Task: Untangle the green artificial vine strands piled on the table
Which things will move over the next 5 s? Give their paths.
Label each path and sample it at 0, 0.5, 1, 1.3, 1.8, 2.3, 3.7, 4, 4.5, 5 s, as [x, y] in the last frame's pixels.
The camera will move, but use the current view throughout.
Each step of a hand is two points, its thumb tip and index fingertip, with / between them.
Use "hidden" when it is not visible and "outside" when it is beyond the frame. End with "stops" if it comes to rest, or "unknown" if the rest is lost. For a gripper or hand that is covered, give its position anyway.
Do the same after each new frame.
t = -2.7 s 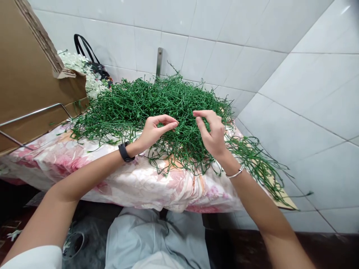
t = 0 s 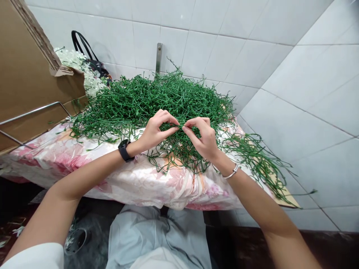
left hand: [178, 128]/[177, 126] [176, 128]/[175, 127] [177, 126]/[176, 127] [176, 126]/[174, 126] [177, 126]/[176, 126] [176, 127]/[177, 126] [177, 128]/[176, 127] [176, 124]/[175, 122] [176, 124]/[177, 119] [178, 128]/[179, 122]
right hand: [185, 129]/[185, 128] [184, 129]/[183, 131] [183, 127]/[183, 133] [180, 129]/[180, 129] [183, 126]/[180, 132] [183, 128]/[181, 132] [183, 128]/[181, 132] [194, 118]/[192, 120] [186, 125]/[186, 118] [188, 123]/[188, 121]

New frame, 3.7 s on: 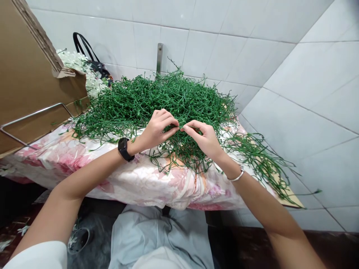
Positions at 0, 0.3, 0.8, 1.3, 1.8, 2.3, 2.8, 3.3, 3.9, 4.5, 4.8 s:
green artificial vine strand: [181, 127] [185, 120] [182, 120] [183, 123] [182, 126] [183, 126] [183, 127] [183, 129] [181, 127] [184, 133] [179, 127]
left hand: [179, 128]/[178, 127] [178, 124]/[177, 122] [177, 124]/[178, 119] [180, 128]/[181, 122] [181, 127]/[178, 124] [180, 129]/[180, 126] [181, 129]/[182, 128] [180, 129]/[181, 128] [180, 128]/[179, 128] [182, 133]/[181, 133] [179, 127]/[177, 127]
right hand: [184, 128]/[183, 132] [196, 118]/[194, 120] [188, 125]/[188, 118] [190, 123]/[189, 121] [186, 129]/[185, 128] [190, 125]/[185, 123] [185, 132]/[183, 130] [186, 127]/[185, 134] [183, 132]/[183, 131] [187, 130]/[190, 137] [181, 133]/[182, 129]

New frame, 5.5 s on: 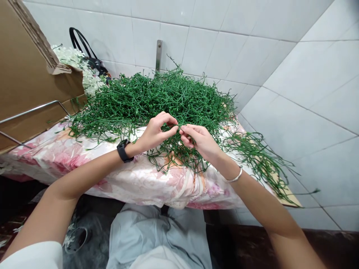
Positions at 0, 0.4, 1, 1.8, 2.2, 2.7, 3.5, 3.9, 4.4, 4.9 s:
green artificial vine strand: [180, 129] [183, 123] [183, 124] [183, 118] [180, 119] [184, 127] [179, 123] [177, 127] [176, 129] [180, 135]
left hand: [177, 127]/[177, 128] [176, 122]/[176, 122] [182, 131]/[182, 117] [172, 113]/[171, 115] [174, 117]/[172, 117] [181, 130]/[181, 127] [178, 121]/[172, 119] [177, 120]/[174, 119] [177, 133]/[175, 126] [179, 136]/[174, 130]
right hand: [183, 126]/[182, 134] [192, 119]/[189, 126] [187, 125]/[185, 124] [197, 119]/[201, 111] [189, 126]/[187, 123] [189, 125]/[190, 128] [187, 130]/[183, 123] [183, 131]/[180, 127] [183, 133]/[176, 129] [183, 136]/[183, 135]

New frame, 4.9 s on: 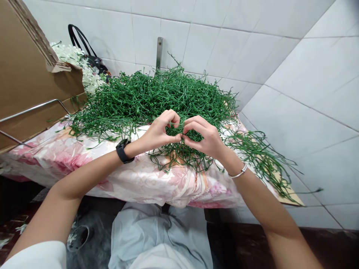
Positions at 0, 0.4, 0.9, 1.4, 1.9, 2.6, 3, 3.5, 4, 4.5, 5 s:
green artificial vine strand: [182, 134] [182, 130] [183, 128] [185, 126] [186, 126] [185, 129] [188, 130] [189, 131] [183, 127] [188, 120] [184, 119]
left hand: [181, 135]/[176, 129] [180, 134]/[179, 125] [185, 135]/[183, 131] [183, 129]/[182, 128] [183, 129]/[185, 128] [184, 132]/[182, 132] [186, 133]/[184, 130] [186, 135]/[187, 134] [183, 128]/[181, 127] [180, 123]/[179, 122] [180, 119]/[178, 118]
right hand: [185, 135]/[185, 134] [187, 133]/[188, 131] [187, 133]/[186, 131] [189, 130]/[187, 131] [189, 128]/[191, 136] [186, 130]/[189, 132] [189, 126]/[193, 135] [189, 127]/[194, 134] [185, 130]/[185, 130] [201, 116]/[199, 120] [211, 112]/[216, 112]

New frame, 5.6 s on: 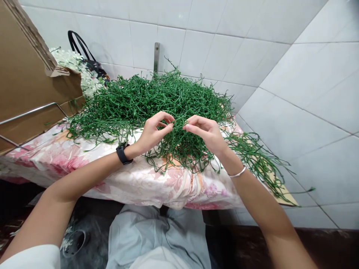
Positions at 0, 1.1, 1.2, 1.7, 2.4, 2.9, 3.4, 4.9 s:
left hand: [172, 125]/[175, 123] [181, 132]/[178, 129] [181, 130]/[180, 128] [179, 129]/[178, 131] [179, 125]/[177, 128] [181, 127]/[177, 128] [176, 123]/[181, 121] [179, 129]/[178, 128]
right hand: [187, 128]/[190, 130] [184, 132]/[184, 127] [183, 132]/[182, 127] [181, 136]/[178, 135] [182, 132]/[179, 128] [182, 131]/[180, 132] [194, 118]/[199, 111] [183, 132]/[186, 130]

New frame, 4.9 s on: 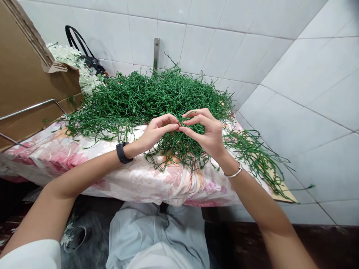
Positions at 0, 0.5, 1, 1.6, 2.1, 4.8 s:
right hand: [183, 129]/[186, 127] [182, 128]/[180, 127] [181, 126]/[180, 131] [177, 132]/[178, 130] [181, 127]/[183, 137] [178, 123]/[179, 122]

